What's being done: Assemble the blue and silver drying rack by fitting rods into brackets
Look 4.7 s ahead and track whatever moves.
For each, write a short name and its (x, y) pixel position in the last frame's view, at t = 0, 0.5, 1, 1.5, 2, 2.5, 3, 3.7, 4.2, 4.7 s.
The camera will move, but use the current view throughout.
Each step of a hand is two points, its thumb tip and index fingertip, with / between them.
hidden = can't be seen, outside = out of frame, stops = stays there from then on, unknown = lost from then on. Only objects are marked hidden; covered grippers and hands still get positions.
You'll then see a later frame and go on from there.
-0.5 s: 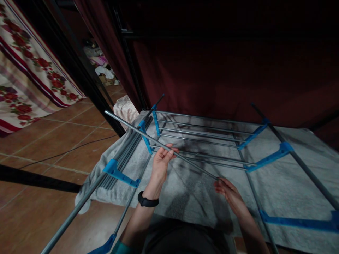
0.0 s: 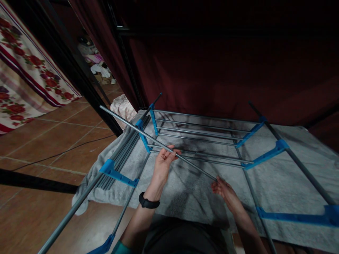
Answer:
silver metal rod: (169, 150) (166, 147) (162, 145) (157, 142) (155, 141) (157, 144) (181, 154) (189, 159) stops
left hand: (176, 152)/(173, 148) (184, 157)/(181, 152) (184, 157)/(181, 152) (194, 165)/(191, 159) (202, 172)/(198, 166) (200, 169)/(196, 166) (176, 149)/(173, 145) (144, 138)/(149, 140) (148, 139)/(152, 140) (145, 139)/(150, 141)
right hand: (217, 177)/(214, 185) (215, 176)/(213, 184) (215, 179)/(211, 182) (212, 177)/(208, 181) (209, 181)/(209, 180) (211, 181)/(210, 179) (234, 182)/(236, 180) (242, 182)/(245, 185) (243, 182)/(247, 185) unknown

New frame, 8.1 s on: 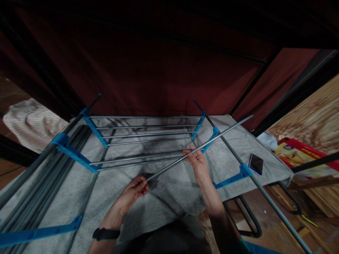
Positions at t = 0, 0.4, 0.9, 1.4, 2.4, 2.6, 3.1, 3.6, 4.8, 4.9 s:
silver metal rod: (196, 150) (199, 148) (200, 147) (202, 146) (203, 145) (203, 146) (203, 147) (203, 148) (172, 160) (170, 162)
left hand: (148, 182)/(146, 182) (154, 178)/(155, 185) (157, 183)/(155, 183) (159, 185)/(156, 183) (160, 181)/(160, 184) (159, 181)/(159, 181) (158, 180)/(157, 181) (160, 182)/(161, 177) (117, 184)/(123, 179) (115, 185)/(121, 180)
right hand: (190, 153)/(191, 148) (187, 155)/(188, 150) (188, 155)/(190, 150) (186, 158)/(188, 152) (183, 160)/(185, 155) (182, 161)/(184, 156) (184, 160)/(185, 156) (182, 161)/(183, 157) (192, 154)/(192, 151) (191, 155)/(192, 151)

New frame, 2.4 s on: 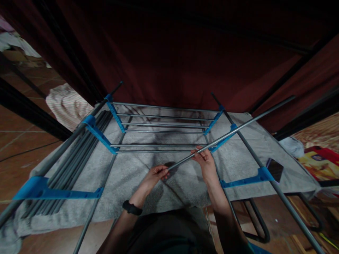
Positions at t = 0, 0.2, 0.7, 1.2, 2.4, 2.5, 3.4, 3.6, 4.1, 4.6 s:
silver metal rod: (218, 141) (218, 141) (217, 143) (217, 144) (184, 152) (181, 153) (167, 163) stops
left hand: (170, 170)/(169, 172) (169, 170)/(169, 170) (168, 169)/(167, 169) (170, 170)/(171, 167) (131, 167)/(136, 163) (129, 167)/(134, 163) (129, 170)/(135, 165) (129, 171)/(136, 165) (132, 168)/(137, 165) (142, 169)/(147, 165)
right hand: (196, 153)/(197, 149) (194, 154)/(197, 149) (196, 153)/(197, 150) (194, 154)/(195, 151) (205, 149)/(206, 145) (205, 149)/(205, 146) (203, 162)/(208, 162) stops

